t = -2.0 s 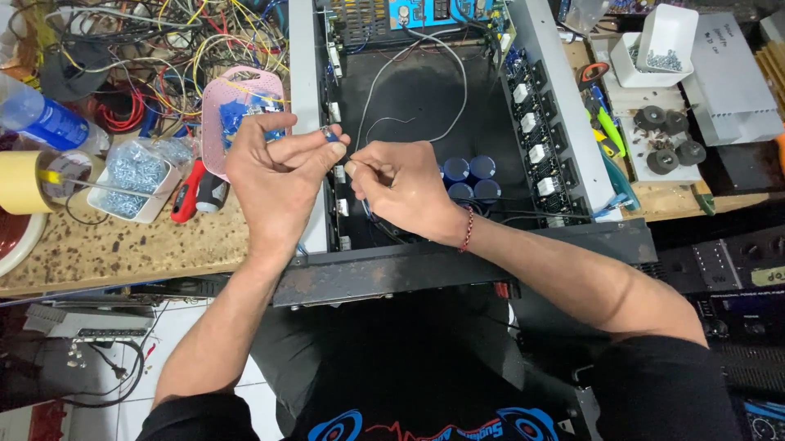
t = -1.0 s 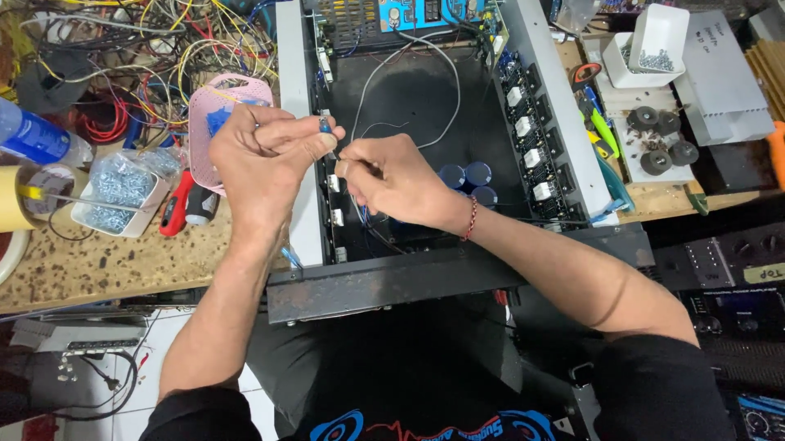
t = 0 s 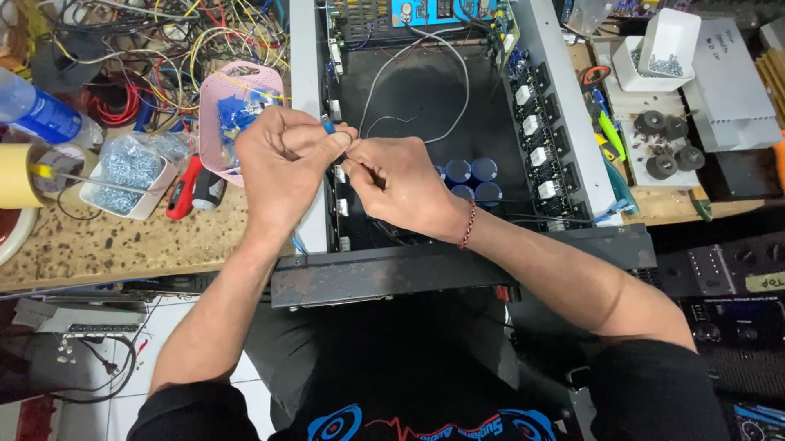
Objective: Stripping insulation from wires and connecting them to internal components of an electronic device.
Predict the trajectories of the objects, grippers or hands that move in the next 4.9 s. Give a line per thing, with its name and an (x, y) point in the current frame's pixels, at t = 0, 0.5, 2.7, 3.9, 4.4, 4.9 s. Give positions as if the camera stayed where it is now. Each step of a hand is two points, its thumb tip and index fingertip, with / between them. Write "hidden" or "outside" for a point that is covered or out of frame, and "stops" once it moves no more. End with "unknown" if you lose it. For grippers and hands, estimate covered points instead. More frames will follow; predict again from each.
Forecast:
black wire with blue-sleeved spade connector: (331, 130) (314, 126) (362, 284) stops
black wire with blue-sleeved spade connector: (601, 219) (601, 219) (616, 209) (474, 147) (491, 144) (482, 137)
left hand: (345, 133)/(321, 119) (325, 120)/(300, 124) (379, 181)/(415, 119) (470, 164)/(475, 152) (483, 152)/(493, 136) (479, 136)/(485, 118)
right hand: (355, 156)/(368, 183) (355, 161)/(363, 185) (640, 198)/(623, 196) (494, 156)/(484, 152) (473, 178)/(481, 201) (477, 173)/(481, 199)

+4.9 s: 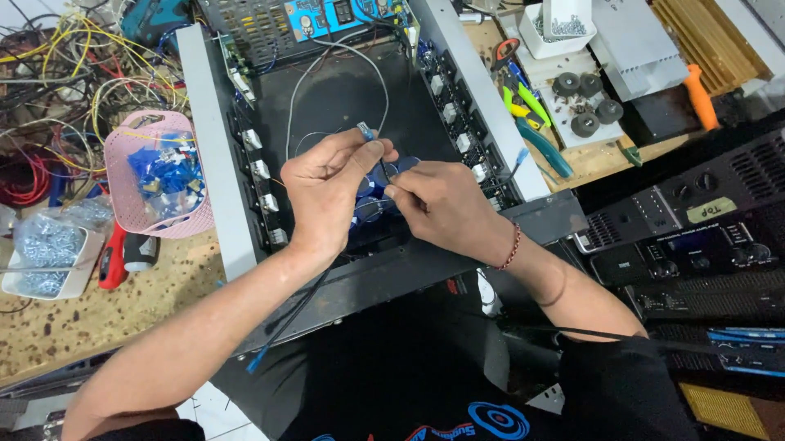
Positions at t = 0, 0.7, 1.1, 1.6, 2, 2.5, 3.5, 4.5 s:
black wire with blue-sleeved spade connector: (378, 149) (391, 155) (390, 153) (397, 168) (397, 173) (376, 152) (367, 181) (376, 168)
left hand: (379, 148)/(379, 129) (395, 166)/(392, 164) (391, 168)/(389, 168) (396, 179)/(399, 175) (401, 181)/(398, 177) (379, 160)/(376, 141) (359, 165)/(361, 144) (389, 175)/(389, 158)
right hand: (392, 182)/(404, 205) (393, 133)/(406, 144) (393, 127)/(407, 146) (386, 147)/(394, 155) (396, 157)/(394, 162) (390, 173)/(378, 173) (369, 184)/(365, 188) (383, 185)/(377, 193)

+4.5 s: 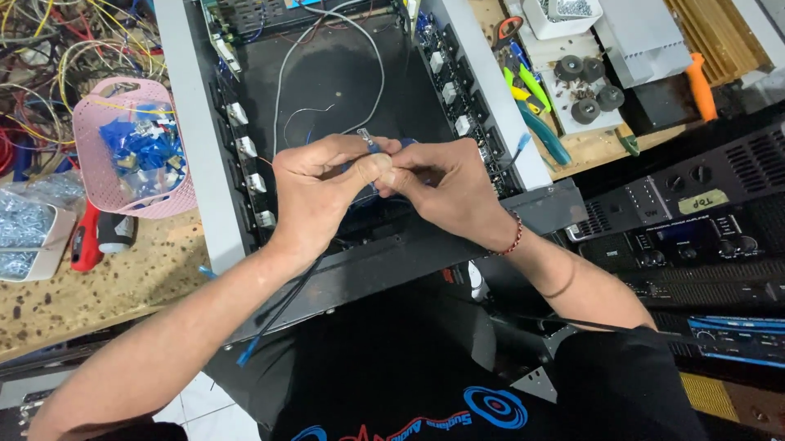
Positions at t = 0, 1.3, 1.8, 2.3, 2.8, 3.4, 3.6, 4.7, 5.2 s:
black wire with blue-sleeved spade connector: (374, 149) (366, 143) (361, 141) (360, 141) (352, 137) (356, 158) (360, 146) (536, 169) (536, 169)
left hand: (389, 158)/(389, 139) (370, 147)/(364, 139) (369, 142)/(362, 139) (369, 145)/(361, 141) (360, 140)/(355, 135) (343, 129)/(343, 125) (346, 123)/(339, 122) unknown
right hand: (381, 168)/(375, 177) (378, 171)/(371, 171) (372, 170)/(371, 181) (368, 168)/(367, 178) (366, 173)/(361, 182) (362, 161)/(366, 185) (371, 160)/(377, 183) (508, 145)/(494, 140) (497, 138)/(488, 145)

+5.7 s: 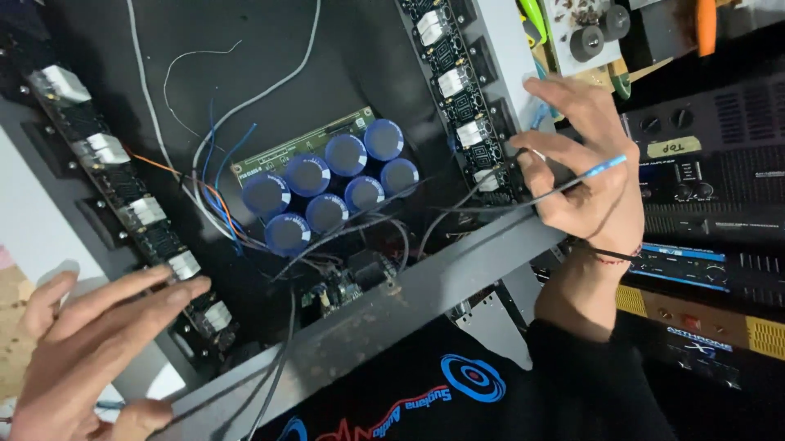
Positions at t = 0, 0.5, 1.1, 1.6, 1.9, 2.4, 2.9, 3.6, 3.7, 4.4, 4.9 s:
black wire with blue-sleeved spade connector: (411, 187) (428, 210) (479, 275) outside outside outside outside outside outside outside outside
left hand: (176, 384)/(195, 282) (177, 425)/(199, 319) (192, 397)/(192, 322) outside outside outside unknown
right hand: (534, 152)/(514, 149) (478, 167)/(438, 158) (477, 229)/(483, 211) (206, 394)/(50, 401) (132, 423)/(105, 413) (162, 405)/(131, 407) (147, 405)/(118, 407) outside outside outside unknown

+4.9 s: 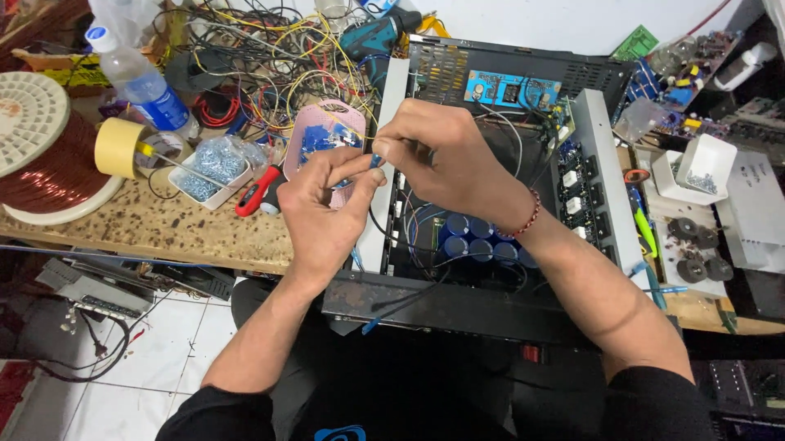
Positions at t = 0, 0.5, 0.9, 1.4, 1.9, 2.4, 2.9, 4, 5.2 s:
black wire with blue-sleeved spade connector: (375, 164) (373, 165) (381, 165) (393, 183) (398, 170) (400, 168) (399, 169) (363, 154) hidden
left hand: (375, 171)/(365, 152) (380, 175)/(368, 148) (391, 174)/(373, 133) (408, 195)/(407, 140) (411, 178)/(385, 129) (414, 176)/(379, 120) (416, 176)/(379, 134) (367, 163)/(330, 139) (237, 201)/(236, 199)
right hand: (383, 132)/(375, 153) (388, 138)/(390, 157) (392, 137)/(394, 148) (409, 147)/(410, 173) (415, 132)/(420, 153) (415, 130)/(419, 150) (406, 142)/(418, 160) (373, 181)/(384, 206) (534, 194)/(548, 212)

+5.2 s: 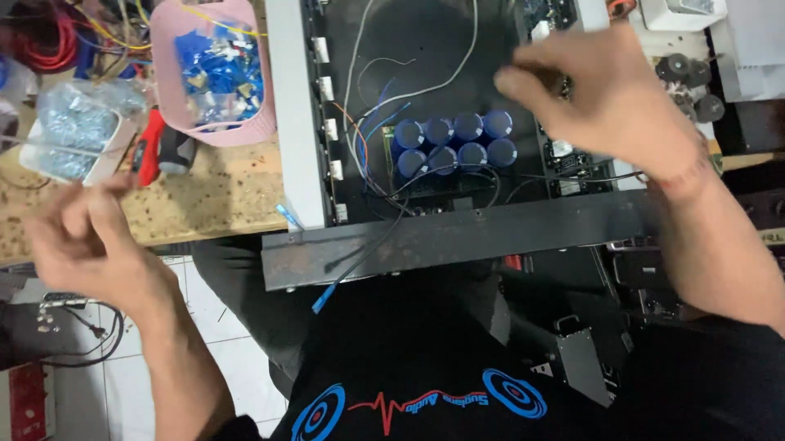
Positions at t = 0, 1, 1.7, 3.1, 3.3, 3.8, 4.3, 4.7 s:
left hand: (92, 192)/(85, 191) (226, 156)/(207, 156) (207, 174)/(208, 183) (326, 265)/(308, 279) (346, 291)/(320, 302) (360, 293)/(331, 304) (363, 289)/(337, 297) (372, 296)/(350, 305)
right hand: (499, 80)/(521, 100) (610, 166)/(604, 157) (617, 199)/(602, 177) (615, 227)/(613, 223) (608, 247)/(606, 240) (503, 320)/(514, 306) (477, 301)/(478, 304) (493, 226)/(507, 247)

